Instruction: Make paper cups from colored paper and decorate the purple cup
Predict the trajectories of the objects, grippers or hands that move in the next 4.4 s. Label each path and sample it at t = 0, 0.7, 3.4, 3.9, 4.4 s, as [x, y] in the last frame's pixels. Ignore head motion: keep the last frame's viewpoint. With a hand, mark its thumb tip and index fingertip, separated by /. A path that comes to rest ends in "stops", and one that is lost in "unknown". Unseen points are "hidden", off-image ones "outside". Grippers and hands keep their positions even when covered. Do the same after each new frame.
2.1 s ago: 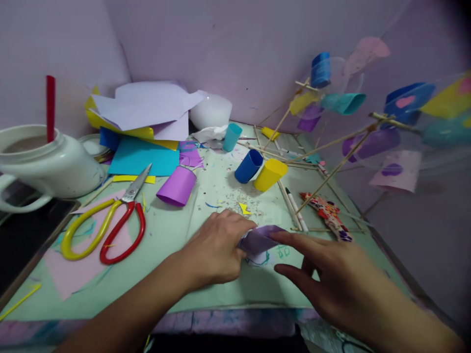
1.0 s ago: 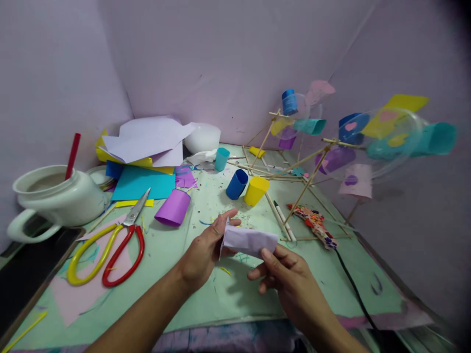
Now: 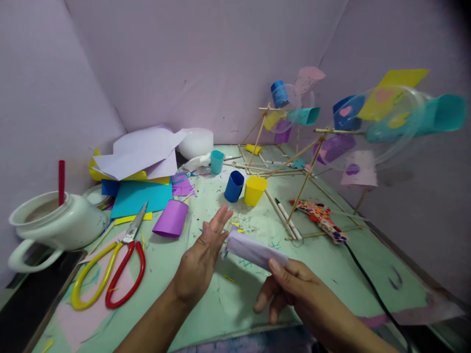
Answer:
lavender paper cup: [254, 252] [238, 260] [260, 261] [257, 269] [287, 269]
left hand: [206, 216]/[228, 208] [199, 215]/[220, 208] [230, 238]/[244, 224] [222, 229]/[243, 224] [226, 226]/[242, 229]
right hand: [262, 257]/[244, 268] [240, 268]/[246, 309] [275, 274]/[251, 282] [276, 295]/[256, 291] [321, 290]/[311, 302]

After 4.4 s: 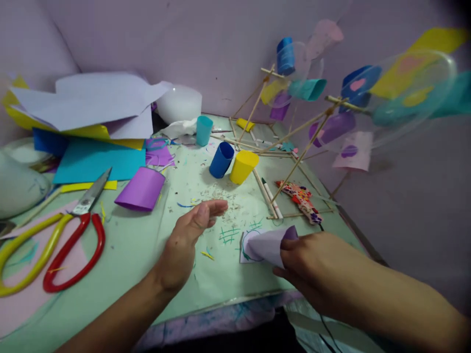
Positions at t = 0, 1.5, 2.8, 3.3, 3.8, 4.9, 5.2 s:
lavender paper cup: [266, 246] [248, 221] [208, 189] [221, 208] [230, 219] [197, 138] [197, 138]
right hand: [297, 266]/[286, 277] [264, 234]/[261, 195] [274, 175]/[253, 174] [248, 182]/[237, 187] [246, 188]/[230, 195] [253, 185]/[236, 194] [245, 192]/[233, 203]

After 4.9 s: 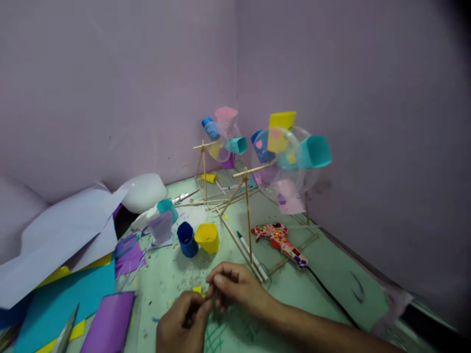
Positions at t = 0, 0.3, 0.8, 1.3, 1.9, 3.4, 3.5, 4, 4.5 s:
yellow paper cup: [208, 238] [208, 238] [208, 238] [216, 266] [202, 298] [193, 293] [195, 291] [187, 298] [193, 283]
left hand: [209, 297]/[206, 315] [208, 296]/[203, 318] [203, 294]/[200, 317] [179, 282]/[191, 286] [188, 306]/[204, 287] [180, 308]/[183, 270] [180, 314]/[179, 267] [152, 279]/[174, 264] [153, 286]/[157, 270]
right hand: [212, 277]/[208, 281] [208, 286]/[208, 294] [214, 266]/[216, 273] [213, 254]/[219, 259] [205, 300]/[202, 295] [196, 332]/[192, 306] [195, 315]/[194, 306] [201, 319]/[198, 338] [207, 301]/[208, 318]

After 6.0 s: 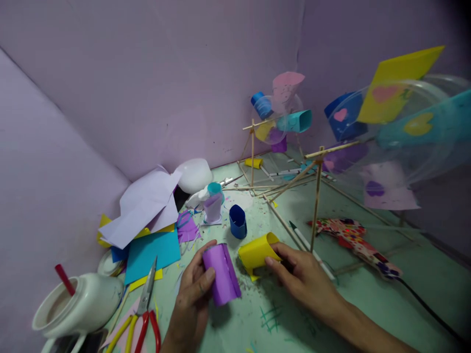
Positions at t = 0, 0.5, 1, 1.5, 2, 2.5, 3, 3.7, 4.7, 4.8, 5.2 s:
lavender paper cup: [213, 209] [213, 209] [213, 209] [213, 209] [206, 218] [191, 254] [201, 256] [198, 258] [189, 265] [189, 271] [202, 278]
yellow paper cup: [258, 253] [257, 254] [257, 255] [230, 308] stops
bright purple paper cup: [222, 274] [219, 244] stops
left hand: [211, 263]/[208, 244] [170, 249]/[178, 248] [214, 264]/[210, 254] [187, 234]/[185, 229] [189, 248]/[190, 243] [165, 239]/[184, 228] [171, 247]/[186, 233] [170, 241]/[185, 229] [175, 240]/[190, 228] [180, 241]/[191, 230] [187, 241]/[199, 242]
right hand: [266, 258]/[265, 266] [268, 266]/[261, 269] [266, 268]/[258, 270] [252, 248]/[248, 248] [211, 211]/[210, 216] [201, 258]/[202, 269] [204, 272]/[206, 278] [203, 285]/[208, 271] [198, 298]/[178, 267] [199, 298]/[178, 247] [207, 287]/[179, 265]

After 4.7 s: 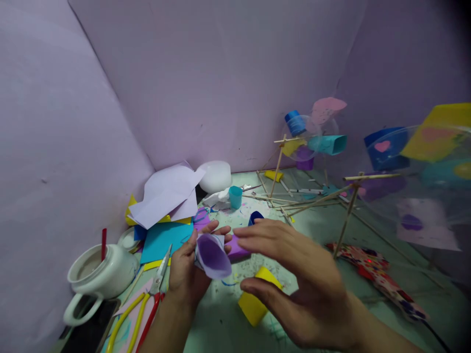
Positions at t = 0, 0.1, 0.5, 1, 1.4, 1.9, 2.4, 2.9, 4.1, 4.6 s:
lavender paper cup: [213, 255] [212, 260] [230, 269] [226, 262] [222, 256] [228, 271] [235, 275] [237, 276] [259, 198] [259, 198]
left hand: [201, 229]/[215, 222] [205, 231]/[217, 224] [211, 233]/[225, 236] [208, 229]/[219, 232] [191, 231]/[208, 225] [200, 245]/[218, 232] [200, 247]/[229, 234] [203, 248]/[228, 234] [213, 236]/[210, 232] [233, 249]/[225, 234]
right hand: [242, 279]/[233, 247] [237, 282]/[229, 230] [234, 277]/[214, 250] [228, 278]/[223, 237] [243, 263]/[241, 248] [234, 265]/[224, 265] [240, 265]/[229, 270] [237, 267]/[230, 270] [268, 187]/[265, 181] [312, 292]/[307, 291]

